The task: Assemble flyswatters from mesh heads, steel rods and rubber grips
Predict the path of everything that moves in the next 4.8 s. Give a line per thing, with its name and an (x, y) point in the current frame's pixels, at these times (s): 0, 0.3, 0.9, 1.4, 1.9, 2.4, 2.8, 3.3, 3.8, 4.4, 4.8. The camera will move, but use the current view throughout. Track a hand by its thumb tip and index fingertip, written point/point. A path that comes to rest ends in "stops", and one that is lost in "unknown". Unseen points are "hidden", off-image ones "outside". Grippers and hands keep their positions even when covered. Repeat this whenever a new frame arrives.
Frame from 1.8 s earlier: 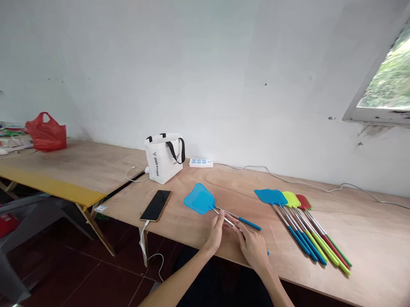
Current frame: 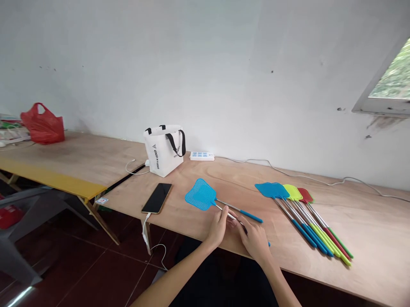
left hand: (227, 205)/(236, 218) (235, 210)/(236, 217) (226, 204)/(236, 216) (228, 206)/(231, 209) (228, 206)/(237, 215) (228, 204)/(234, 221) (220, 198)/(221, 220) (230, 213)/(226, 221) (225, 216)/(233, 211) (226, 218)/(232, 221) (227, 217)/(233, 221)
right hand: (237, 222)/(234, 222) (237, 222)/(234, 219) (237, 221)/(234, 218) (238, 221)/(231, 216) (238, 222)/(233, 219) (237, 220)/(235, 222) (242, 218)/(240, 218) (245, 219)/(241, 216) (254, 222)/(246, 215) (253, 218)/(249, 212) (242, 222)/(241, 227)

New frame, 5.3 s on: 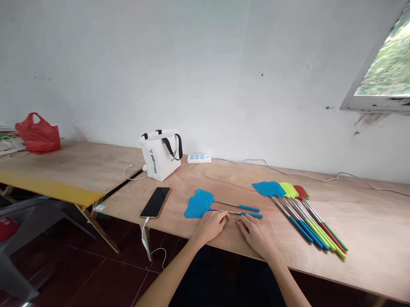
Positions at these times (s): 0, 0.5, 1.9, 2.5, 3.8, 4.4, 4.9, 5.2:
right hand: (240, 221)/(239, 226) (240, 221)/(239, 226) (243, 222)/(239, 225) (259, 227)/(255, 231) (267, 223)/(274, 238) (257, 217)/(265, 231) (261, 223)/(269, 235) (245, 218)/(245, 219)

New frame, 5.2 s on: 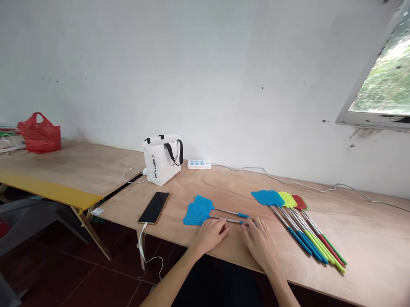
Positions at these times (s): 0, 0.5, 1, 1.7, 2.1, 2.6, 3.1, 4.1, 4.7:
blue telescopic flyswatter: (219, 219) (220, 219) (264, 210) (269, 214) (270, 215) (272, 217) stops
blue telescopic flyswatter: (224, 211) (225, 212) (270, 208) (275, 214) (276, 214) stops
left hand: (228, 229)/(225, 232) (228, 229)/(225, 232) (228, 228)/(224, 233) (228, 228)/(225, 233) (228, 228)/(225, 232) (228, 228)/(225, 233) (228, 228)/(225, 233) (228, 228)/(225, 233) (228, 226)/(229, 221)
right hand: (244, 226)/(244, 227) (245, 227)/(238, 226) (276, 223)/(275, 223) (279, 226)/(279, 223) (282, 228)/(280, 223) (268, 228)/(263, 228) (265, 228)/(262, 222) (264, 227)/(261, 223) (245, 231)/(243, 220)

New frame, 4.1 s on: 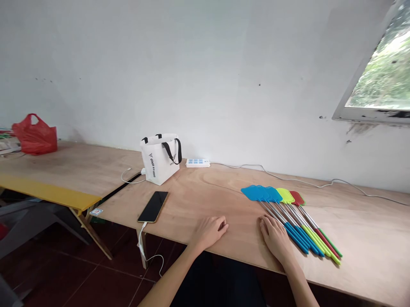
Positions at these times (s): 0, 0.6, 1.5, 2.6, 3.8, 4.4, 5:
blue telescopic flyswatter: (270, 213) (270, 213) (270, 213) (232, 216) (244, 232) (250, 240) (245, 234)
blue telescopic flyswatter: (275, 212) (275, 212) (275, 212) (234, 215) (243, 227) (249, 235) (245, 231)
left hand: (227, 226)/(224, 231) (226, 224)/(228, 219) (226, 224)/(227, 219) (227, 224)/(229, 221) (228, 231)/(241, 223) (240, 241)/(251, 220) (211, 207)/(226, 211)
right hand: (263, 224)/(260, 220) (244, 229)/(242, 218) (251, 226)/(250, 218) (245, 227)/(240, 220) (248, 232)/(239, 229) (249, 233)/(244, 236) (253, 232)/(253, 241)

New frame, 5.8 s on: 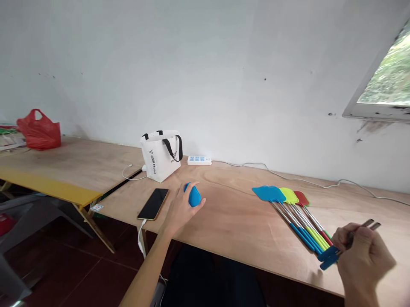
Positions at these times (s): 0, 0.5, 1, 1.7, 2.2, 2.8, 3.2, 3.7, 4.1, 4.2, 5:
pair of blue mesh heads: (193, 195) (199, 200) (202, 208) (202, 208) (203, 192) (201, 182) (202, 186) (202, 184) (202, 181) stops
pair of steel rods with blue grips: (349, 245) (316, 235) (273, 221) (266, 218) stops
bunch of blue flyswatters: (287, 218) (287, 218) (287, 218) (287, 218) (287, 218) (289, 213) (287, 206) (274, 215) (269, 214) (261, 217) (249, 262)
left hand: (203, 198)/(199, 183) (208, 207)/(206, 192) (211, 213)/(209, 201) (210, 213)/(209, 201) (212, 198)/(210, 187) (210, 187)/(205, 176) (211, 193)/(209, 185) (209, 191)/(210, 186) (211, 187)/(210, 181) (207, 181)/(214, 181) (212, 272)/(232, 239)
right hand: (358, 225)/(347, 233) (315, 218)/(309, 222) (268, 221)/(266, 220) (261, 216)/(264, 212) (283, 213)/(287, 208) (288, 211)/(286, 211) (287, 211)/(282, 207) (274, 225)/(272, 209) (266, 220)/(261, 211) (257, 222)/(250, 217) (247, 256)/(242, 258)

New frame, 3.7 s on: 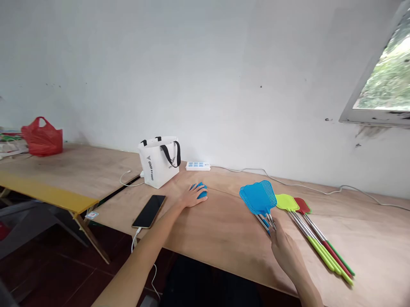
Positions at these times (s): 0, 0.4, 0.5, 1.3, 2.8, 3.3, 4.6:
bunch of blue flyswatters: (271, 224) (264, 223) (255, 227) (241, 277) hidden hidden hidden
stack of three blue mesh heads: hidden hidden hidden hidden (201, 198) (198, 190) (196, 192)
three steel rods with blue grips: hidden hidden hidden hidden (339, 277) (315, 246) (274, 226)
left hand: (207, 197)/(208, 193) (210, 194)/(209, 187) (205, 187)/(212, 188) (206, 287)/(227, 250) (206, 209)/(207, 195) (204, 197)/(204, 188) (204, 200)/(205, 195)
right hand: (275, 234)/(272, 217) (266, 229)/(260, 219) (255, 231)/(249, 225) (246, 269)/(241, 271) (304, 253)/(296, 247) (278, 206)/(296, 222) (282, 221)/(281, 212)

